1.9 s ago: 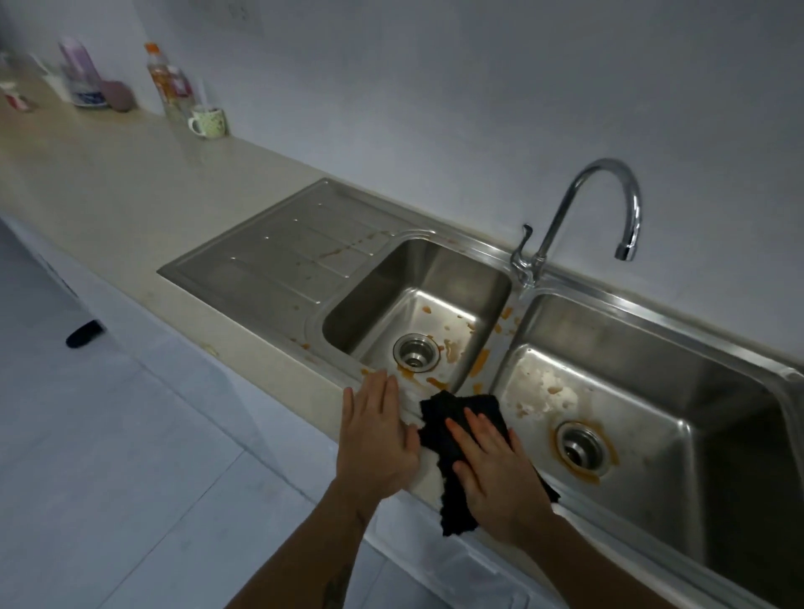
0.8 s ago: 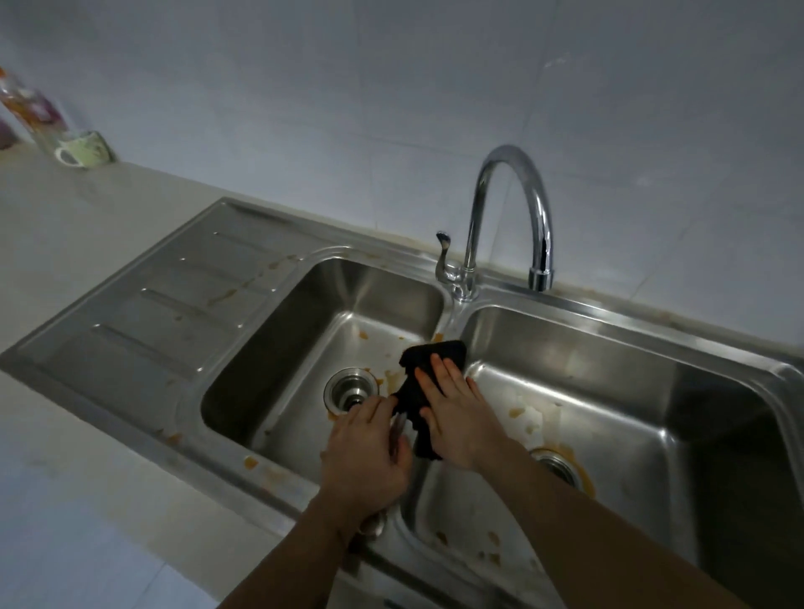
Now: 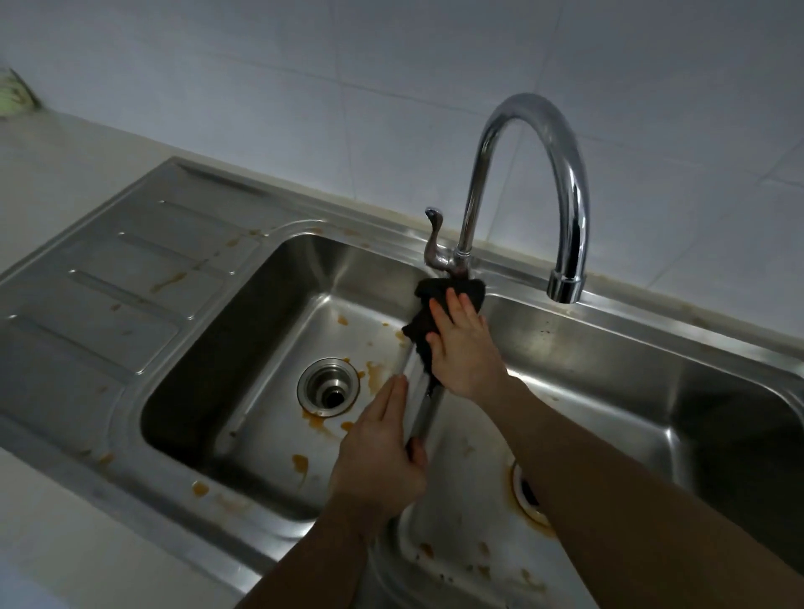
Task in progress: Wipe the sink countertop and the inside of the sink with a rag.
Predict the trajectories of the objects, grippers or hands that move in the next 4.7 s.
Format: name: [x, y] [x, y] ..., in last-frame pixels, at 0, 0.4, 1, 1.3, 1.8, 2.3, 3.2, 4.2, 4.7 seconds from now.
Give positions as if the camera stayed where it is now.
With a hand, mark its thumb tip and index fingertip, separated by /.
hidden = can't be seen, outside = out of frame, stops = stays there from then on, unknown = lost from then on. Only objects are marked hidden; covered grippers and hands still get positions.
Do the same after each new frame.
black cleaning rag: [442, 320] [426, 360] [510, 296] [611, 312] [581, 296] [668, 324] [713, 341] outside outside
left hand: [416, 435]/[397, 369] [415, 431]/[406, 375] [470, 342]/[466, 291] [466, 340]/[466, 299] [461, 345]/[471, 300] [535, 325]/[561, 283] [620, 334]/[641, 303] [708, 425]/[719, 385] outside
right hand: [431, 334]/[435, 297] [424, 377]/[417, 340] [525, 329]/[524, 300] [597, 335]/[605, 311] [558, 312]/[578, 272] [639, 318]/[673, 302] [681, 333]/[725, 314] outside outside

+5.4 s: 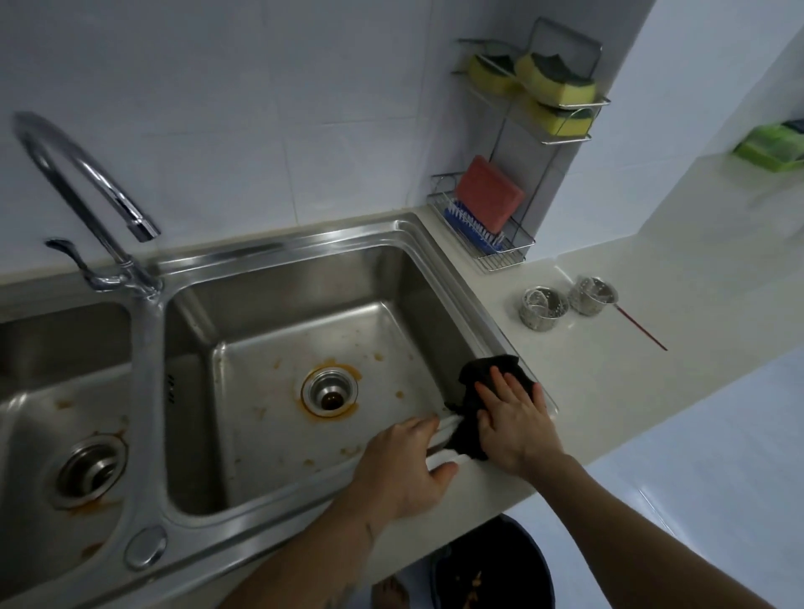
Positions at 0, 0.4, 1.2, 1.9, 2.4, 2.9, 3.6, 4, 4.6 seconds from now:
black cleaning rag: [487, 398] [360, 456] [241, 446] [238, 364] [251, 360] [257, 363] [306, 357] [373, 342] [373, 339]
left hand: [456, 458]/[444, 416] [283, 420]/[287, 389] [175, 361]/[159, 320] [171, 363]/[158, 320] [172, 362]/[159, 318] [174, 361]/[161, 319] [274, 297]/[305, 261] [276, 292]/[310, 256] [279, 292]/[311, 256]
right hand: [479, 406]/[474, 377] [350, 435]/[326, 433] [237, 484]/[222, 436] [210, 402]/[216, 354] [223, 388]/[231, 349] [240, 402]/[241, 363] [276, 384]/[293, 345] [340, 358]/[364, 331] [338, 349]/[364, 326]

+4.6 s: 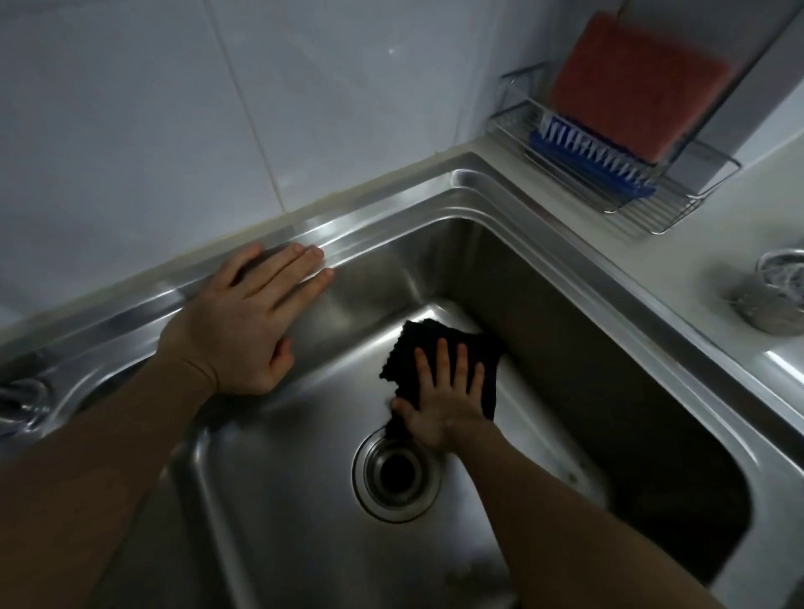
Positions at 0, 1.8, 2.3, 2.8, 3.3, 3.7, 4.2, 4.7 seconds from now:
black cleaning rag: [440, 367] [444, 573] [488, 497] outside outside [445, 590] [472, 436] [299, 557]
left hand: [282, 339]/[323, 265] [136, 560]/[146, 496] [124, 547]/[105, 456] [116, 554]/[122, 465] [131, 538]/[127, 456] [134, 530]/[126, 457] [126, 537]/[134, 469] [123, 547]/[117, 468]
right hand: [392, 396]/[419, 347] outside/[427, 540] [444, 495]/[483, 442] outside/[323, 592] outside [442, 596]/[460, 525] [413, 450]/[448, 396] outside/[235, 566]

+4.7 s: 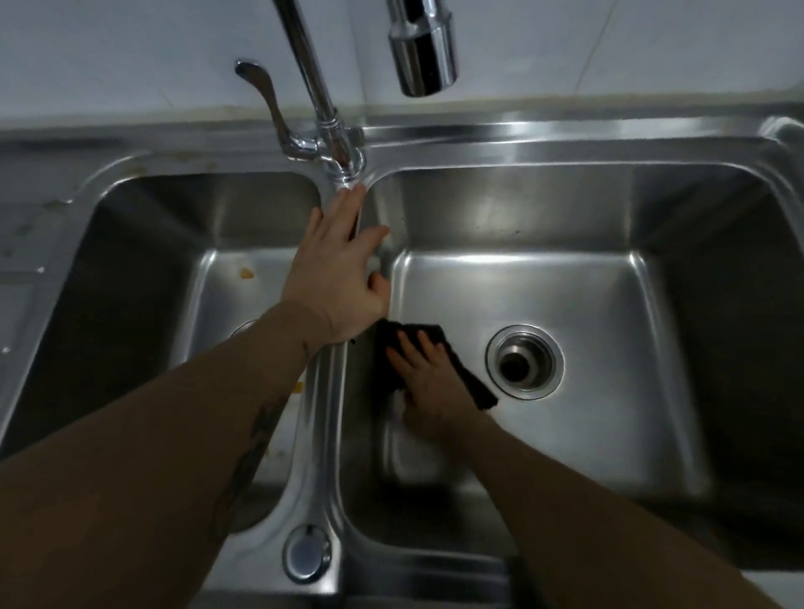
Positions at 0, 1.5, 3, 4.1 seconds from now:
black cleaning rag: [430, 367] [213, 574] outside outside
left hand: [377, 278]/[382, 233] outside outside outside
right hand: [405, 401]/[389, 345] [193, 595]/[163, 511] outside outside

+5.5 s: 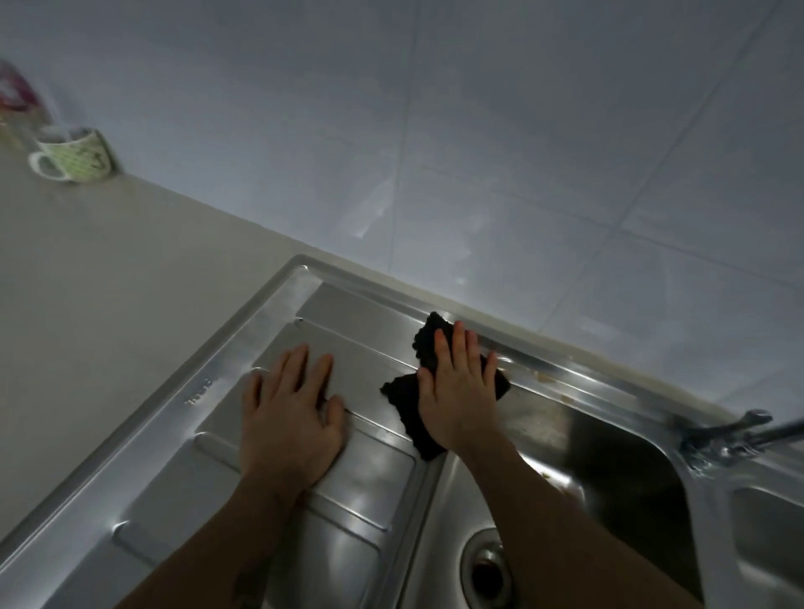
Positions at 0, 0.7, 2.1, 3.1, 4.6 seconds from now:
black cleaning rag: [440, 380] [570, 394] [491, 491] [548, 533] outside
left hand: [334, 397]/[325, 357] [359, 394]/[338, 383] [435, 414]/[436, 369] [435, 413]/[436, 369] [441, 421]/[438, 372]
right hand: [422, 368]/[440, 332] [567, 432]/[562, 379] [464, 517]/[461, 469] [512, 585]/[524, 512] outside/[412, 580]

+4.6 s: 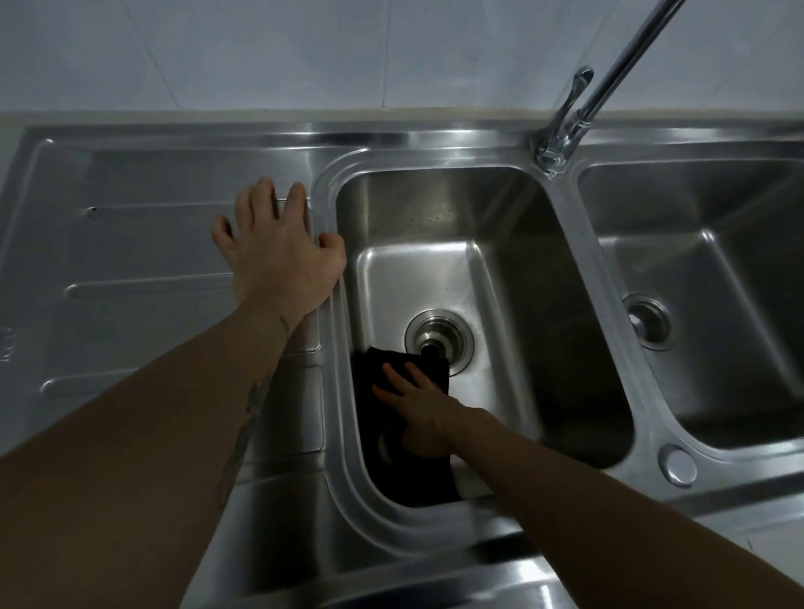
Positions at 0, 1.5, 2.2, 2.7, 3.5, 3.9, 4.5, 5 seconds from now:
black cleaning rag: [404, 396] [472, 429] [393, 328] [477, 346] [477, 345] [466, 359] [529, 396] [729, 502]
left hand: [325, 237]/[299, 192] [331, 233]/[301, 192] [330, 233]/[302, 189] [327, 235]/[301, 195] [327, 231]/[299, 190] [323, 231]/[299, 189] [344, 248]/[328, 214] [741, 443]/outside
right hand: [403, 433]/[375, 385] [465, 437]/[472, 419] [371, 362]/[374, 314] [463, 376]/[473, 331] [480, 364]/[465, 324] [481, 369]/[475, 309] [541, 383]/[555, 311] [776, 486]/outside

